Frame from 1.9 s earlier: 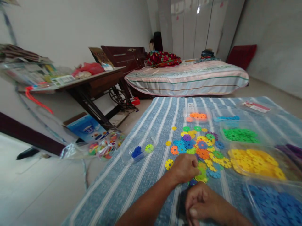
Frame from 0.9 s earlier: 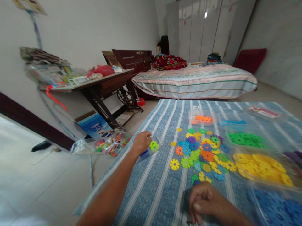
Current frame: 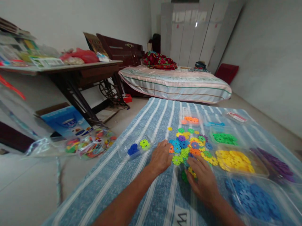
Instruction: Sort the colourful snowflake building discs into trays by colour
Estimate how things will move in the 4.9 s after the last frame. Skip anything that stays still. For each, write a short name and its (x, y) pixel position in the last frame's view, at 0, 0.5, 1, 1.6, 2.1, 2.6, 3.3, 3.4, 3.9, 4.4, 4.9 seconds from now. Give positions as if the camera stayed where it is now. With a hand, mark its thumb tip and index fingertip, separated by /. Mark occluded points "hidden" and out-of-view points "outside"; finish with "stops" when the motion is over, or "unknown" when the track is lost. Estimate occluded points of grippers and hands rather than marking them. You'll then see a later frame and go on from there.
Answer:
orange snowflake disc: (195, 146) (195, 146) (186, 150) (187, 146) (191, 112) hidden hidden hidden hidden hidden hidden
orange snowflake disc: (195, 153) (185, 157) (178, 155) (178, 155) (178, 155) (180, 155) (187, 111) hidden hidden hidden hidden
left hand: (171, 155)/(172, 147) (173, 153)/(174, 146) (174, 152)/(175, 146) (178, 160)/(176, 147) (176, 156)/(176, 147) (175, 154)/(176, 148) (172, 152)/(176, 147) (170, 150)/(175, 147) (168, 147)/(174, 144) stops
right hand: (188, 173)/(185, 163) (186, 168)/(186, 159) (186, 161)/(185, 151) (186, 149)/(185, 154) (195, 112)/(197, 110) (182, 159)/(183, 158) (192, 119)/(192, 118) (184, 132)/(183, 133) (172, 155)/(170, 151) (178, 148)/(177, 154) (189, 127)/(189, 127)

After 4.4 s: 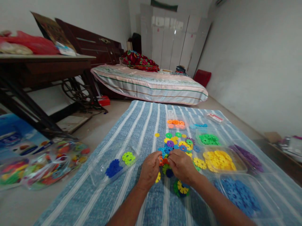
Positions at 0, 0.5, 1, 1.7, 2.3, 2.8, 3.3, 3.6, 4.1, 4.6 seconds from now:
lime green snowflake disc: hidden hidden (169, 166) (171, 165) (168, 166) (148, 162) (127, 158) stops
lime green snowflake disc: hidden hidden hidden hidden hidden hidden (163, 170) (163, 170) (165, 166) (165, 164)
left hand: (158, 158)/(163, 153) (158, 159)/(164, 154) (160, 159)/(164, 155) (160, 160)/(165, 157) (160, 161)/(165, 160) unknown
right hand: (170, 159)/(169, 166) (179, 133)/(178, 134) (171, 161)/(171, 161) (171, 173)/(170, 173) (171, 169)/(172, 172) (116, 167)/(116, 170) (147, 148)/(148, 151) (175, 159)/(175, 158) (177, 163)/(177, 161) (177, 159)/(178, 163)

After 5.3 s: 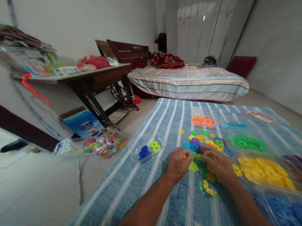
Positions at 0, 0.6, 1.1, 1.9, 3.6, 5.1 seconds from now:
lime green snowflake disc: (191, 156) (161, 144) (161, 144) hidden hidden hidden
lime green snowflake disc: (193, 166) (193, 166) (201, 154) (157, 139) stops
yellow snowflake disc: (182, 169) (182, 169) (182, 169) (182, 169) (256, 157) hidden
left hand: (190, 155)/(191, 156) (155, 135)/(155, 134) (202, 154)/(204, 150) (155, 138)/(155, 139) (244, 151)/(244, 150) (209, 166)/(209, 157)
right hand: (204, 156)/(203, 159) (208, 151)/(206, 154) (208, 151)/(206, 153) (216, 150)/(213, 151) (217, 149)/(213, 145) (220, 145)/(214, 143)

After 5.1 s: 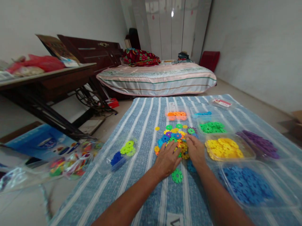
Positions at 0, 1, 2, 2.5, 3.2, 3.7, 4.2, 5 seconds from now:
yellow snowflake disc: hidden (167, 145) (166, 145) (212, 145) hidden hidden hidden hidden
light blue snowflake disc: hidden hidden hidden hidden (166, 147) (159, 140) (163, 141) (193, 112)
left hand: (181, 160)/(181, 151) (183, 166)/(184, 166) (165, 145)/(164, 146) (203, 141)/(205, 137) (165, 147)/(164, 147) (160, 143)/(160, 141) (162, 144)/(162, 142) (192, 110)/(190, 110)

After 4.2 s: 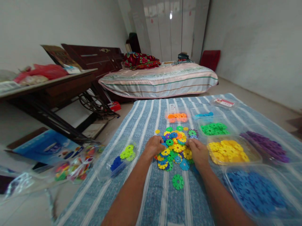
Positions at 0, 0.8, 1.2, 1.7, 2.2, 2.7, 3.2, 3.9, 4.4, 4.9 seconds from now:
light blue snowflake disc: (163, 144) (193, 113) (198, 114) hidden hidden hidden hidden hidden hidden hidden
blue snowflake disc: hidden hidden hidden hidden hidden hidden (173, 134) (163, 138) (170, 132) hidden
left hand: (163, 148)/(163, 145) (192, 111)/(190, 112) (184, 116)/(183, 120) (159, 146)/(159, 144) (159, 150)/(158, 147) (176, 127)/(176, 128) (175, 120)/(176, 121) (161, 142)/(159, 139) (169, 134)/(166, 134) (197, 135)/(198, 134)

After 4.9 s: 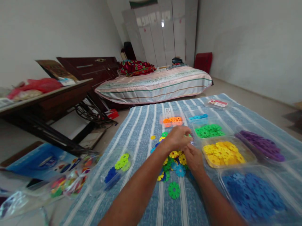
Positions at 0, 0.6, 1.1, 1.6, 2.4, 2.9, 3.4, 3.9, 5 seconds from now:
light blue snowflake disc: hidden hidden hidden (158, 147) (165, 141) (192, 118) hidden hidden hidden
left hand: (191, 140)/(192, 138) (170, 142)/(168, 141) (171, 137)/(168, 137) (191, 146)/(192, 146) (166, 142)/(165, 142) (185, 119)/(184, 118) (162, 134)/(163, 136) (155, 155)/(153, 153) (169, 128)/(168, 130)

